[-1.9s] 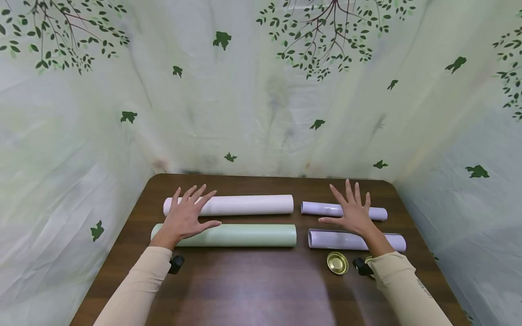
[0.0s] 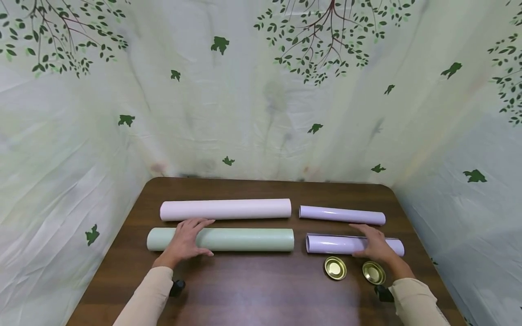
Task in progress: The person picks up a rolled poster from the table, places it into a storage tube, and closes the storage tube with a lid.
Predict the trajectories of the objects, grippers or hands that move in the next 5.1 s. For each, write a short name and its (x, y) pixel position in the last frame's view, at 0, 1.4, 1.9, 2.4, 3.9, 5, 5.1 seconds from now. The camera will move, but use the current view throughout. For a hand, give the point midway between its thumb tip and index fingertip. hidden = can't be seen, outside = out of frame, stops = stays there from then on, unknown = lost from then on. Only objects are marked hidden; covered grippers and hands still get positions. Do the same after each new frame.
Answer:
pale green storage tube: (221, 239) (221, 239) (221, 238) (222, 238) (216, 230) (218, 220) (217, 219)
rolled lavender poster: (355, 245) (354, 245) (357, 241) (355, 235) (356, 221) (351, 218) (350, 218)
left hand: (206, 237) (208, 238) (209, 237) (208, 237) (201, 231) (203, 222) (203, 221)
right hand: (343, 240) (343, 244) (344, 240) (344, 234) (345, 220) (339, 218) (339, 218)

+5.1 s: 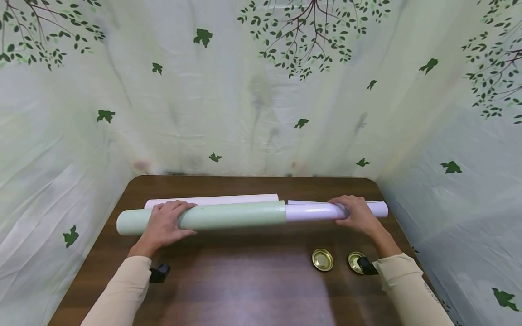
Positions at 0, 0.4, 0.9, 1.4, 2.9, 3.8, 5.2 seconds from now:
rolled lavender poster: (335, 211) (332, 209) (326, 211) (316, 211) (297, 213) stops
right hand: (325, 212) (320, 210) (316, 212) (310, 212) (293, 215) (283, 214) (321, 207)

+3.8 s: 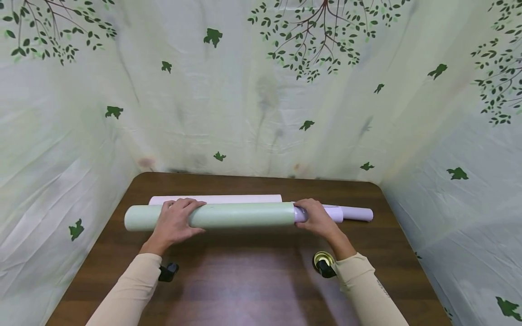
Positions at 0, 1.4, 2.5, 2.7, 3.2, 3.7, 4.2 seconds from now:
right hand: (287, 215) (325, 209) (325, 213) (324, 213) (319, 215) (310, 215) (305, 214)

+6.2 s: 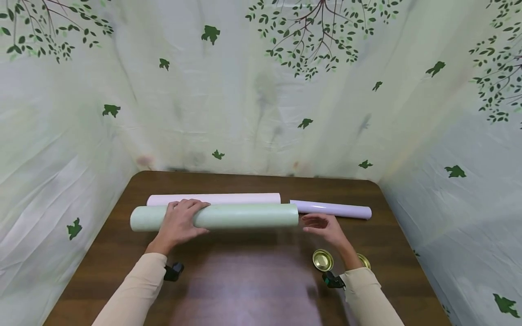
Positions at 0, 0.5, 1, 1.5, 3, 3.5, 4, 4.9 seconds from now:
round gold lid: (323, 260) (323, 260) (322, 260) (322, 257) (320, 238) (315, 231) (308, 223) (302, 216)
right hand: (297, 224) (309, 244) (312, 260) (313, 261) (309, 240) (304, 233) (298, 226) (293, 216)

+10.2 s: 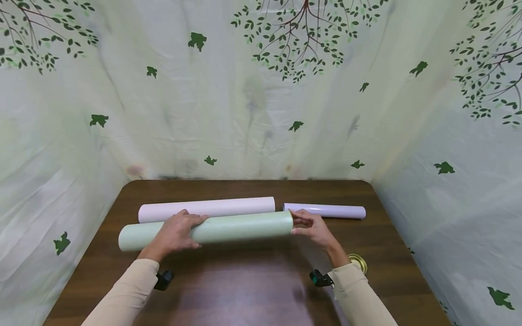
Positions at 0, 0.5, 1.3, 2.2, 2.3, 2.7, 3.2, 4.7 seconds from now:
left hand: (197, 231) (200, 232) (203, 230) (205, 231) (206, 231) (202, 232) (200, 234) (200, 208)
right hand: (282, 221) (283, 221) (267, 226) (258, 229) (258, 229) (252, 229) (249, 232) (266, 216)

